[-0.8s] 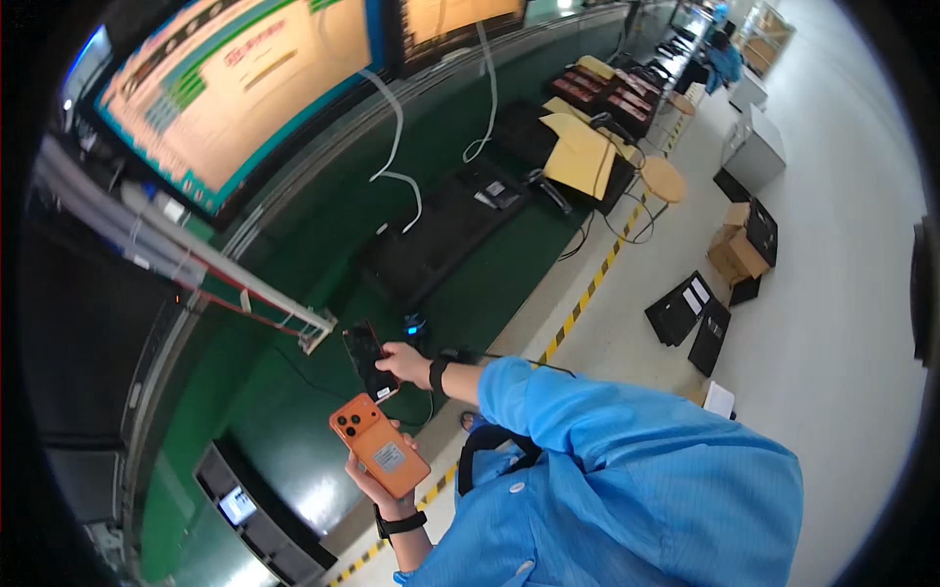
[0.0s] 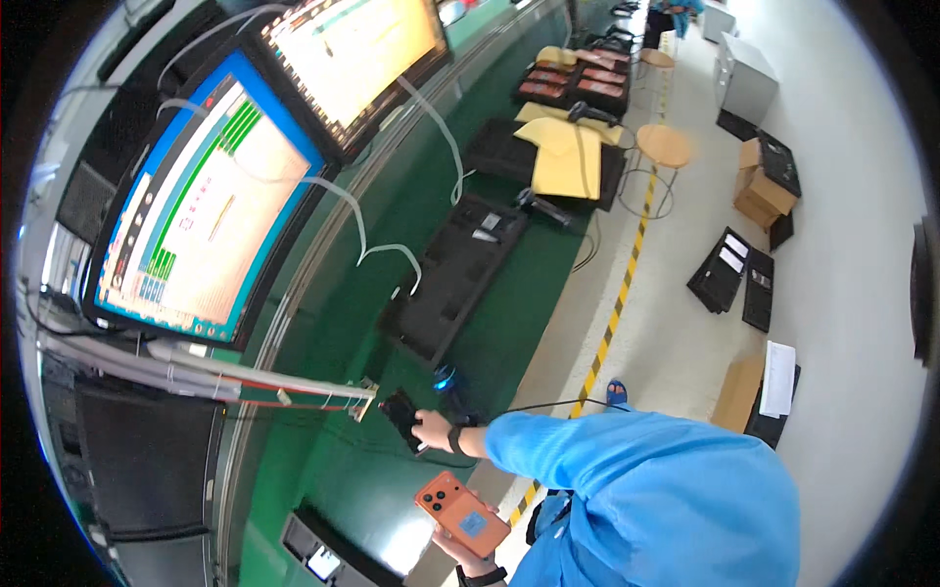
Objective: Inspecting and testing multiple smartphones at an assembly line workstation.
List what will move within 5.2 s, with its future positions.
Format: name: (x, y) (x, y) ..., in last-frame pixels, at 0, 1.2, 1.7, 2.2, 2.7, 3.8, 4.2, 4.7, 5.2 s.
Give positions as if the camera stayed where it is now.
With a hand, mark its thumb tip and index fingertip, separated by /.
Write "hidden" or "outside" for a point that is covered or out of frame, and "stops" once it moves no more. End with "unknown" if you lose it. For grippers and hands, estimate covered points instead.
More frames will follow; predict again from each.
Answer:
orange smartphone: (463, 515) (758, 259) (766, 184) (776, 136) (779, 133) (787, 114) (787, 118) (783, 122) (782, 124)
left hand: (432, 518)/(458, 485) (757, 248)/(750, 250) (767, 179)/(760, 179) (774, 133)/(769, 132) (775, 125)/(768, 122) (771, 106)/(775, 105) (773, 110)/(777, 109) (769, 113)/(772, 112) (767, 115)/(771, 114)
right hand: (420, 422)/(423, 418) (759, 290)/(753, 268) (765, 204)/(766, 198) (778, 150)/(779, 142) (787, 143)/(777, 138) (800, 125)/(781, 105) (801, 128)/(783, 109) stops

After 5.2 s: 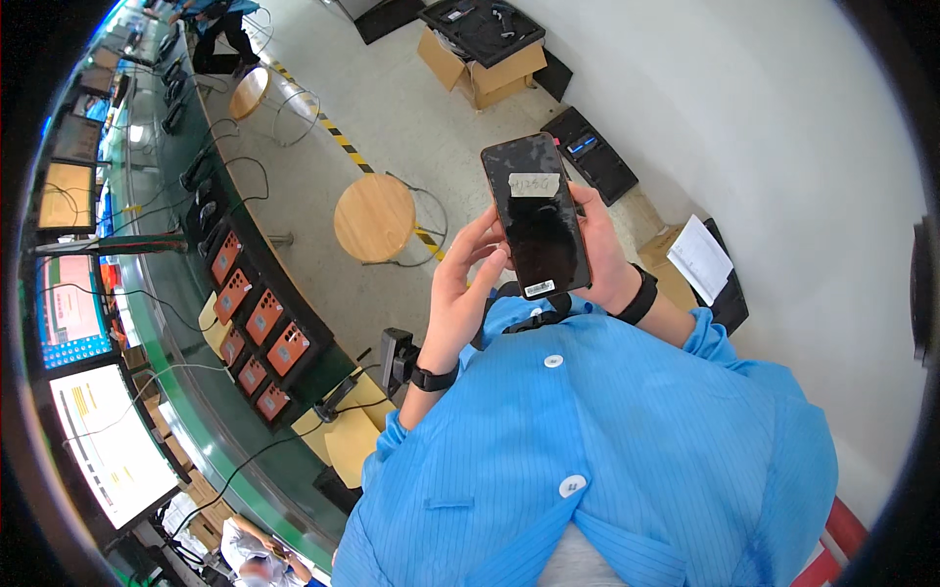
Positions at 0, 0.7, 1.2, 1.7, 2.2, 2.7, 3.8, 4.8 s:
orange smartphone: (538, 214) (535, 216) (538, 209) (541, 201) (539, 197) (533, 201) (530, 213) (605, 201)
left hand: (499, 255)/(493, 208) (500, 254)/(492, 208) (502, 246)/(496, 201) (505, 238)/(501, 192) (503, 233)/(497, 189) (495, 237)/(492, 192) (496, 266)/(489, 210) (585, 346)/(553, 350)
right hand: (568, 181)/(513, 190) (568, 182)/(512, 194) (570, 176)/(515, 185) (572, 170)/(518, 179) (572, 166)/(519, 174) (568, 171)/(513, 180) (567, 193)/(513, 197) (603, 203)/(601, 203)

